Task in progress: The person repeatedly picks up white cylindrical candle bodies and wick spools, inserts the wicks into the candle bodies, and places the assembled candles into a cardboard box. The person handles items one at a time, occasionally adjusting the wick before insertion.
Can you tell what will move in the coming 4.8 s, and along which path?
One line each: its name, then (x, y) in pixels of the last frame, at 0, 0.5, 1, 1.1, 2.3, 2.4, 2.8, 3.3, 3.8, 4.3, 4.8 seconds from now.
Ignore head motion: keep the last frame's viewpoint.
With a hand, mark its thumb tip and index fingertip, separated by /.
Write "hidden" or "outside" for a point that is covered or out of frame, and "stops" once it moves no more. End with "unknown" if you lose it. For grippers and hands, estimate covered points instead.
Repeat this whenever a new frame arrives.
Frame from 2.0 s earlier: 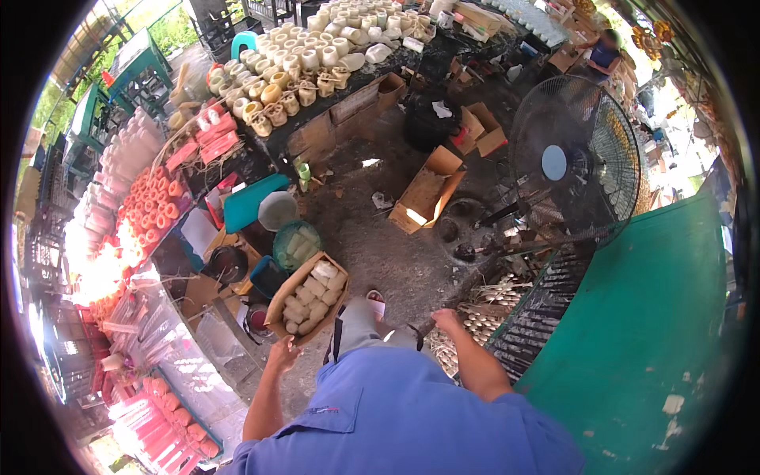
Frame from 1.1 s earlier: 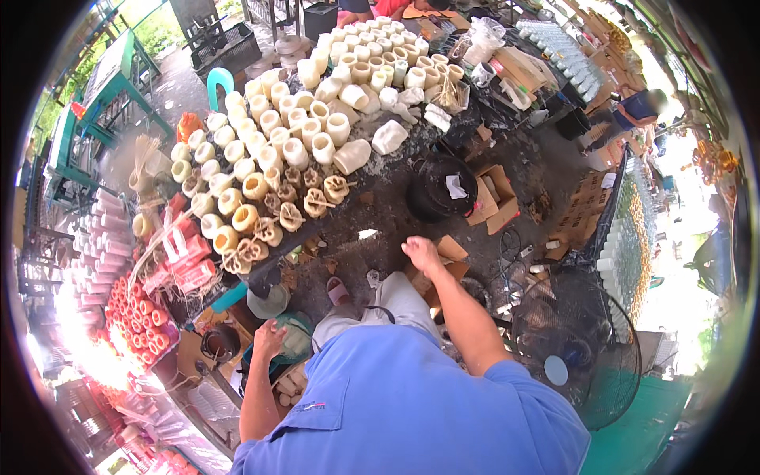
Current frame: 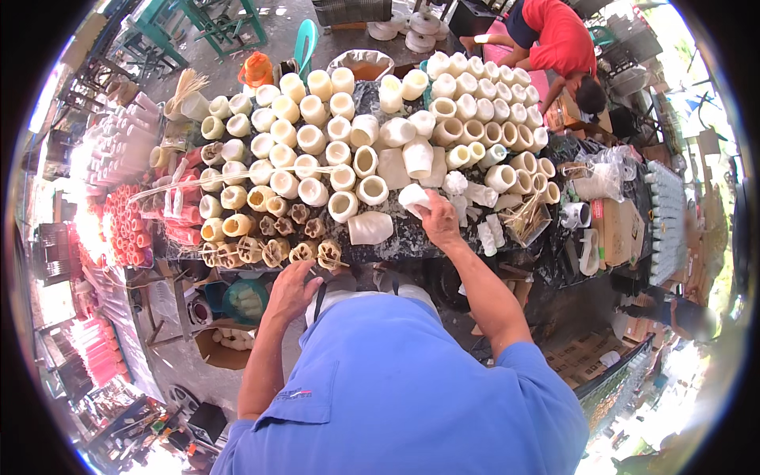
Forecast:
white cylindrical candle mold: (414, 198) (432, 192) (410, 215) (415, 220) (501, 197) (498, 199) (480, 200) (467, 198) (445, 197) (352, 248) (216, 346)
left hand: (318, 280)/(311, 262) (341, 259)/(339, 236) (397, 225)/(404, 202) (401, 221)/(404, 206) (480, 231)/(477, 187) (485, 232)/(482, 188) (463, 228)/(467, 194) (457, 228)/(454, 186) (435, 224)/(424, 192) (380, 256)/(357, 223) (250, 330)/(230, 311)
right hand: (420, 205)/(425, 194) (427, 204)/(438, 184) (401, 230)/(412, 211) (415, 232)/(424, 210) (480, 220)/(500, 194) (473, 221)/(497, 195) (461, 230)/(479, 197) (460, 235)/(472, 187) (423, 245)/(430, 200) (373, 290)/(359, 244) (237, 351)/(214, 323)

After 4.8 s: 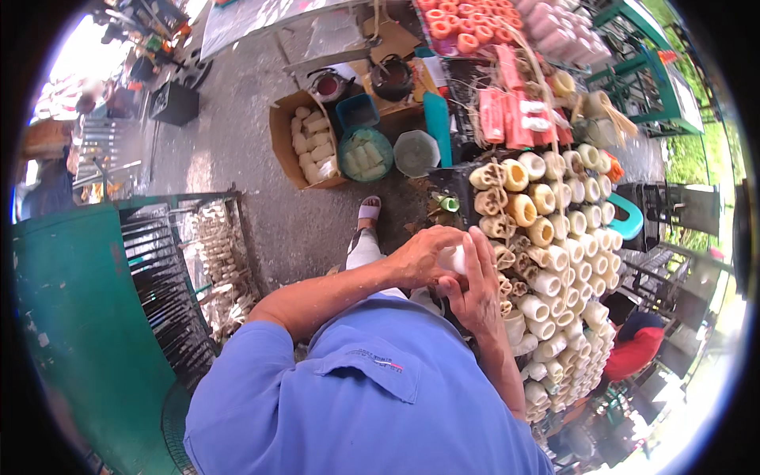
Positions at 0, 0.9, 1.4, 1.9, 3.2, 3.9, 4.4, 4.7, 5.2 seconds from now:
white cylindrical candle mold: (455, 258) (306, 151) (308, 110) (307, 122) hidden hidden hidden hidden hidden
large white plaster mold: (517, 328) (517, 328) (517, 328) (517, 328) (517, 328) (517, 328) (515, 331) (506, 327) (518, 352)
left hand: (460, 282)/(470, 243) (307, 161)/(301, 144) (316, 111)/(303, 106) (315, 123)/(302, 118) (343, 182)/(338, 176) (495, 305)/(506, 293) (504, 329)/(517, 330) (501, 328)/(503, 324) (514, 353)/(521, 344)
right hand: (442, 279)/(469, 238) (392, 246)/(401, 248) (373, 256)/(383, 262) (372, 259)/(381, 262) (469, 361)/(467, 364) (508, 330)/(519, 343) (521, 345)/(528, 351) (512, 342)/(520, 347) (522, 359)/(525, 349)

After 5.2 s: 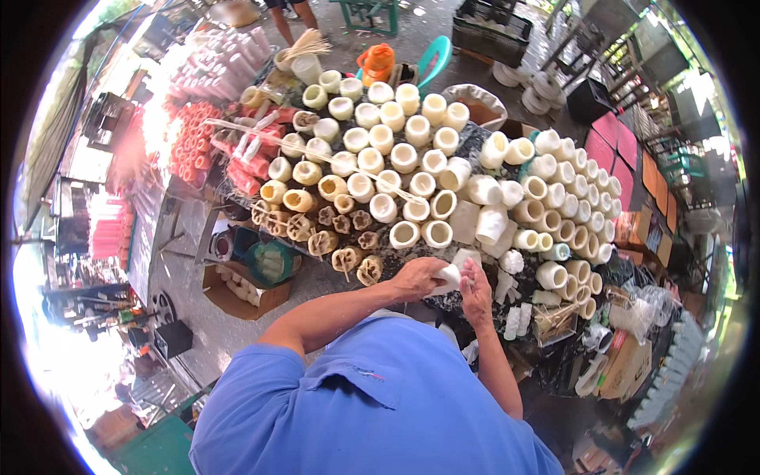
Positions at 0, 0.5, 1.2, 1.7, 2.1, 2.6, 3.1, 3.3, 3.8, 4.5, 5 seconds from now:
large white plaster mold: (446, 278) (462, 270) (464, 271) (430, 255) (403, 258) (394, 254) (417, 241) (421, 239) (439, 228) (527, 148) (513, 169)
cream open-topped mold: (494, 150) (494, 150) (494, 150) (494, 150) (483, 145) (476, 137) stops
cream open-topped mold: (519, 151) (519, 151) (519, 151) (519, 151) (519, 151) (509, 148) (500, 145) (497, 148) (495, 156) stops
left hand: (445, 282)/(446, 267) (448, 299)/(458, 252) (455, 291)/(463, 256) (434, 267)/(439, 239) (410, 274)/(406, 241) (402, 272)/(393, 240) (424, 259)/(415, 227) (429, 257)/(419, 225) (446, 243)/(432, 211) (485, 165)/(498, 141) (489, 169)/(494, 159)
right hand: (460, 277)/(466, 263) (482, 261)/(478, 262) (468, 267)/(475, 258) (484, 183)/(500, 171) (483, 142)/(489, 141) (508, 145)/(512, 132) (496, 155)/(498, 148) (491, 160)/(501, 139) (494, 159)/(494, 134) (514, 145)/(538, 129) (503, 158)/(521, 149)

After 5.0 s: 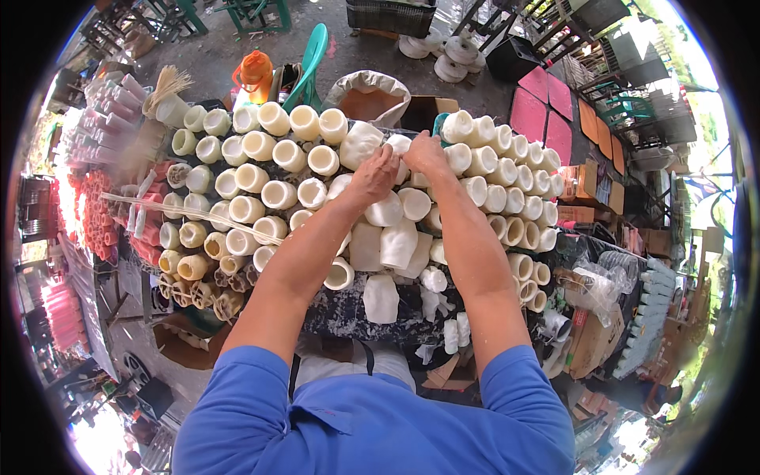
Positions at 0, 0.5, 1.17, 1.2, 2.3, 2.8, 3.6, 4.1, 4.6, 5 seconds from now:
rounded white plaster mold: (384, 210) (383, 210) (367, 146) (369, 147) (363, 143) stops
tapered white plaster mold: (398, 243) (398, 243) (398, 243) (398, 243) (396, 153) stops
ridged off-white plaster mold: (340, 188) (340, 188) (340, 188) (340, 188) (359, 207) (439, 151) (432, 153) stops
flexible white rubber mold: (413, 203) (413, 203) (411, 207) (411, 207) (412, 205) (412, 205) (412, 205) (410, 204) (413, 238) (353, 318)
left hand: (390, 173)/(394, 159) (377, 214)/(389, 201) (379, 152)/(364, 139) (379, 153)/(364, 140) (343, 193)/(341, 195) (408, 187)/(412, 157) (386, 181)/(401, 149) (382, 309)/(383, 288) (368, 331)/(364, 312) (351, 325)/(346, 300)
right hand: (405, 155)/(428, 138) (414, 219)/(417, 192) (400, 225)/(419, 210) (396, 227)/(416, 212) (392, 163)/(406, 141) (430, 158)/(458, 141) (421, 168)/(444, 144) (402, 218)/(417, 195) (404, 253)/(438, 229) (346, 333)/(370, 312)

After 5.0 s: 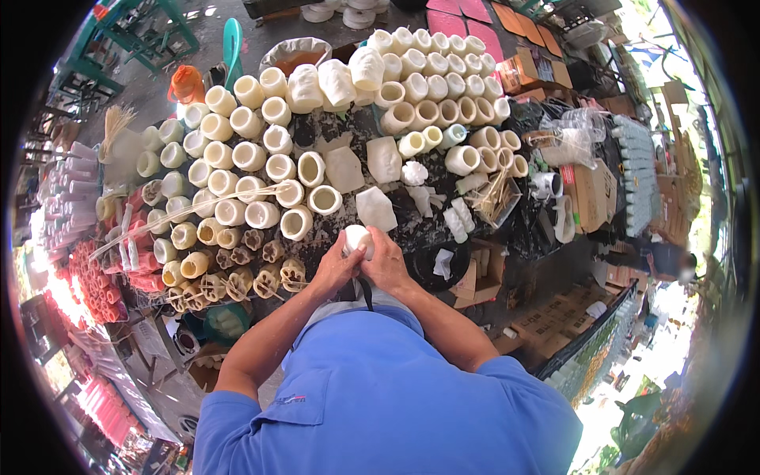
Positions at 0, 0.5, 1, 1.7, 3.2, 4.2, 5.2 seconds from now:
flexible white rubber mold: (357, 241) (354, 244) (352, 242) (350, 243) (369, 251) (358, 245) (369, 251)
left hand: (359, 247)/(345, 232) (348, 246)/(343, 233) (340, 245)/(337, 235) (340, 249)/(339, 251) (361, 248)/(350, 236) (335, 252)/(335, 255) (348, 251)/(358, 240)
right hand: (357, 256)/(370, 227) (366, 243)/(364, 238) (364, 242)/(363, 237) (364, 238)/(362, 233) (378, 251)/(375, 240) (377, 232)/(373, 239) (383, 249)/(370, 235)

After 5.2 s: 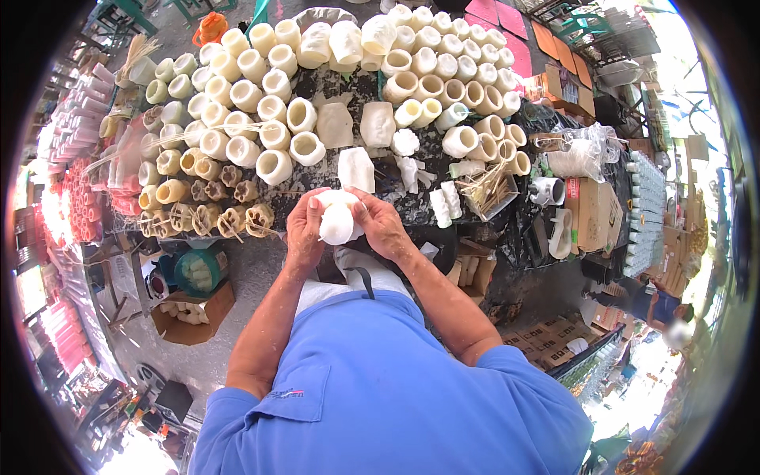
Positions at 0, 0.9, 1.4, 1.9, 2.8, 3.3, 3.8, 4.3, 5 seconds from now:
flexible white rubber mold: (337, 204) (325, 200) (335, 183) (337, 176) (328, 173) (265, 147) (326, 196) (354, 197) (365, 216)
white molded candle: (336, 227) (327, 236) (337, 219) (356, 208) (345, 215) (403, 210) (432, 167) stops
left hand: (313, 197)/(329, 192) (299, 202)/(317, 185) (312, 190)/(324, 169) (308, 155)/(331, 159) (317, 166)/(304, 178) (245, 135)/(253, 133) (299, 176)/(313, 171) (345, 186)/(335, 181) (354, 229)/(349, 207)
right hand: (351, 204)/(344, 191) (346, 198)/(335, 188) (358, 175)/(345, 177) (376, 150)/(350, 158) (341, 206)/(332, 168) (399, 225)/(395, 188) (414, 169)/(445, 155) (349, 200)/(349, 177) (360, 215)/(356, 199)

